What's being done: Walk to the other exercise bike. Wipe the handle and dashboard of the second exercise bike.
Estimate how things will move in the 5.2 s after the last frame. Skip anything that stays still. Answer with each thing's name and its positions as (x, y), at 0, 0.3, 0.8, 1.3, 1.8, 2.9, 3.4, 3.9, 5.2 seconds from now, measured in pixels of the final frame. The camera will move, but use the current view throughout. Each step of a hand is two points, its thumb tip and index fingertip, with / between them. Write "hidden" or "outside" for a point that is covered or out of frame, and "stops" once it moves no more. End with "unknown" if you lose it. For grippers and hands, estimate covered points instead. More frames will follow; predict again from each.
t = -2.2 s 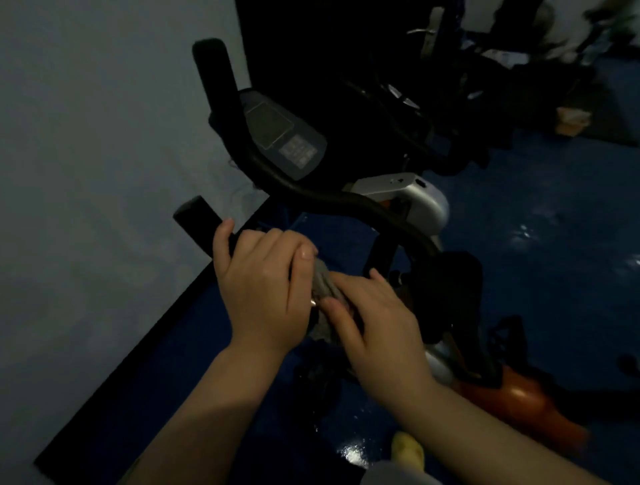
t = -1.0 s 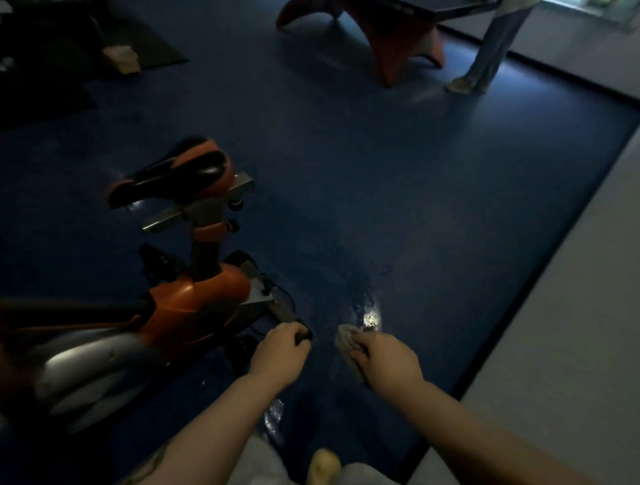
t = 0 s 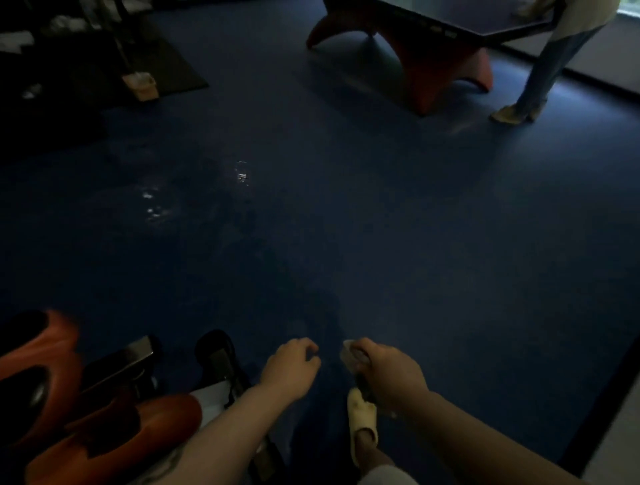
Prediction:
grey cleaning cloth: (353, 360) (350, 278) (241, 209) (146, 171) (63, 171) outside outside outside outside
left hand: (316, 354)/(317, 346) (308, 283)/(307, 280) (210, 237)/(210, 239) (121, 204)/(121, 210) (50, 203)/(49, 210) outside outside outside unknown
right hand: (358, 361)/(351, 342) (348, 267)/(343, 264) (244, 208)/(228, 200) (134, 164)/(123, 168) (44, 168)/(34, 176) outside outside outside outside

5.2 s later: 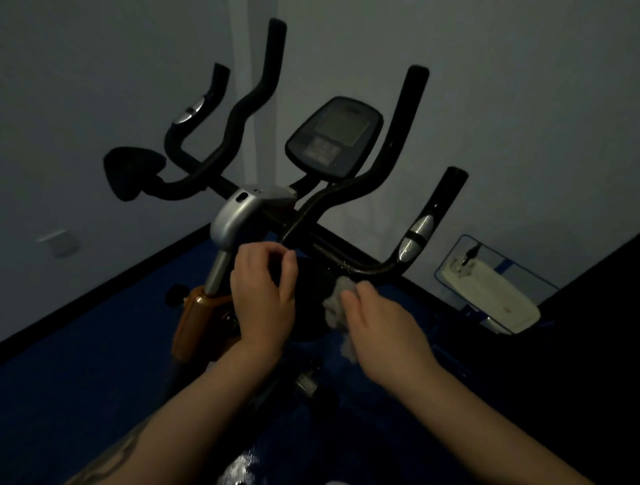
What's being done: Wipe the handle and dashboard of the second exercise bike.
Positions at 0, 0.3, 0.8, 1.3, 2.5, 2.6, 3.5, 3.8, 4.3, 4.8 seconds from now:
grey cleaning cloth: (338, 308) (354, 265) (325, 244) (397, 228) (445, 161) (451, 168) (372, 244) (346, 268) (359, 285) (333, 253)
left hand: (288, 252)/(288, 256) (294, 230)/(290, 225) (284, 238)/(288, 232) (360, 228)/(368, 218) (363, 239)/(356, 247) (362, 237)/(357, 246) (339, 222)/(348, 218) (292, 251)/(299, 248) (294, 249)/(300, 248) (298, 254)/(309, 249)
right hand: (342, 293)/(347, 311) (361, 267)/(363, 264) (318, 253)/(326, 246) (407, 229)/(407, 226) (466, 144)/(448, 167) (485, 157)/(461, 167) (352, 275)/(343, 258) (348, 262)/(348, 253) (299, 236)/(309, 239) (327, 264)/(346, 260)

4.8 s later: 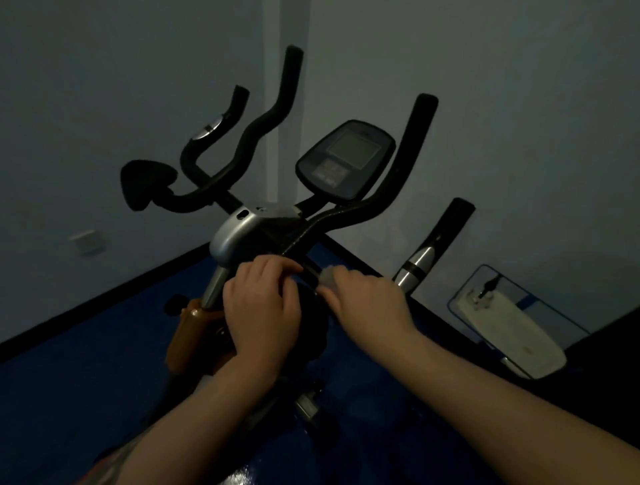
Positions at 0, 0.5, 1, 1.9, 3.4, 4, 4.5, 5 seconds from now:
grey cleaning cloth: (327, 277) (368, 291) (410, 254) (364, 295) (352, 290) (309, 259) (320, 208) (293, 241)
left hand: (286, 276)/(299, 272) (333, 266)/(345, 262) (333, 259)/(341, 263) (328, 261)/(338, 264) (299, 267)/(307, 272) (262, 272)/(270, 274) (270, 273)/(266, 266) (270, 277)/(260, 273)
right hand: (319, 288)/(340, 285) (370, 278)/(379, 280) (410, 235)/(422, 240) (371, 270)/(379, 284) (359, 287)/(367, 291) (299, 261)/(307, 263) (307, 204)/(319, 203) (277, 242)/(289, 239)

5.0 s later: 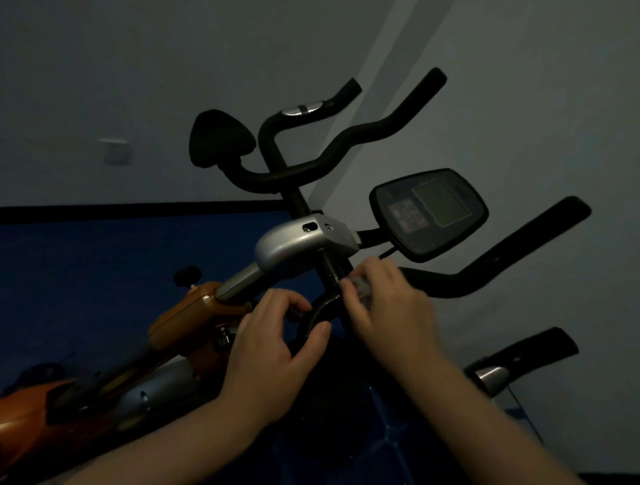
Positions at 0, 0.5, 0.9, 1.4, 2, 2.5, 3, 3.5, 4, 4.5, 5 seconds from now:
grey cleaning cloth: (360, 290) (359, 269) (321, 309) (389, 268) (396, 268) (445, 269) (533, 248) (566, 221) (494, 256) (483, 265) (554, 214)
left hand: (325, 326)/(312, 312) (323, 324)/(305, 317) (315, 326)/(295, 325) (320, 246)/(317, 254) (360, 248)/(368, 254) (383, 254)/(390, 252) (456, 234)/(458, 248) (457, 250)/(446, 273) (464, 253)/(440, 274) (453, 247)/(447, 269) (451, 246)/(444, 270)
right hand: (343, 283)/(354, 283) (344, 265)/(355, 262) (292, 312)/(294, 307) (367, 265)/(371, 259) (379, 257)/(380, 258) (441, 257)/(446, 259) (548, 233)/(548, 238) (602, 202)/(601, 204) (541, 245)/(529, 253) (517, 251)/(519, 258) (543, 202)/(553, 205)

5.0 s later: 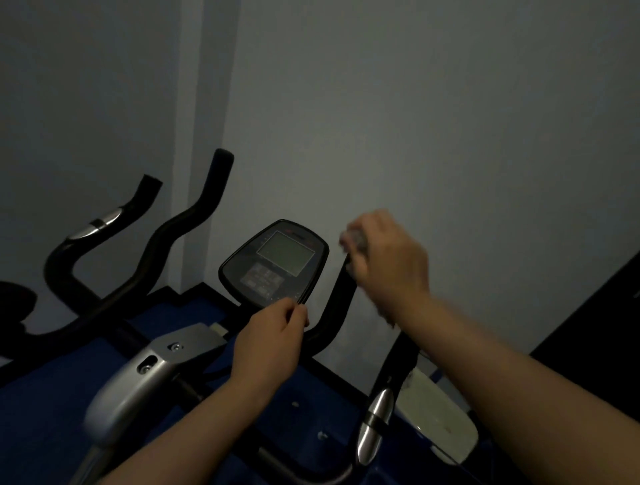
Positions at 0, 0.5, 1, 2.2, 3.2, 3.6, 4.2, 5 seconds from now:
grey cleaning cloth: (358, 243) (353, 231) (330, 301) (270, 355) (217, 415) (201, 398) (195, 348) (152, 362)
left hand: (300, 304)/(305, 329) (302, 304)/(306, 330) (285, 320)/(288, 339) (168, 423)/(166, 393) (124, 364)/(131, 339) (107, 374)/(127, 363) (101, 381)/(122, 371) (63, 378)/(93, 371)
right hand: (346, 238)/(354, 236) (352, 217)/(362, 218) (309, 292)/(323, 299) (262, 338)/(264, 335) (194, 433)/(189, 409) (183, 420)/(187, 398) (182, 323)/(194, 318) (139, 360)/(146, 346)

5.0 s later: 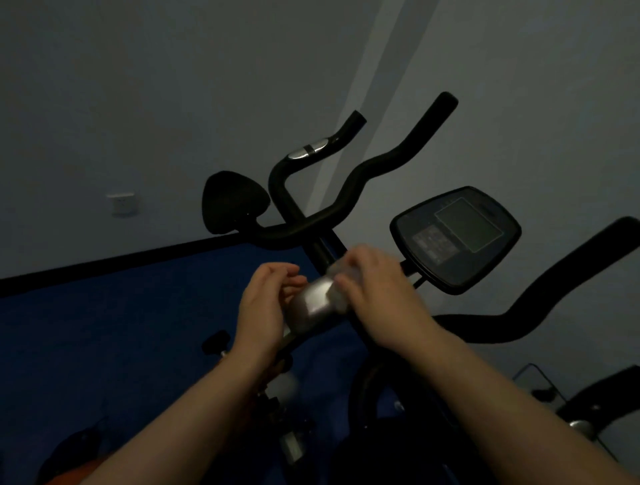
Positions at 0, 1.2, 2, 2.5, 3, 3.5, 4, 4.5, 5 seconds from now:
grey cleaning cloth: (343, 283) (434, 254) (470, 201) (471, 248) (419, 240) (465, 209) (401, 249) (436, 278) outside
left hand: (282, 268)/(300, 272) (393, 249)/(384, 257) (396, 254)/(388, 260) (395, 256)/(387, 262) (389, 252)/(380, 260) (388, 249)/(381, 257) (378, 253)/(375, 257) (412, 276)/(414, 262) outside
right hand: (334, 277)/(340, 267) (426, 270)/(442, 231) (449, 198)/(487, 180) (446, 253)/(489, 226) (392, 249)/(423, 213) (440, 205)/(483, 184) (399, 260)/(396, 238) (436, 286)/(439, 264) outside

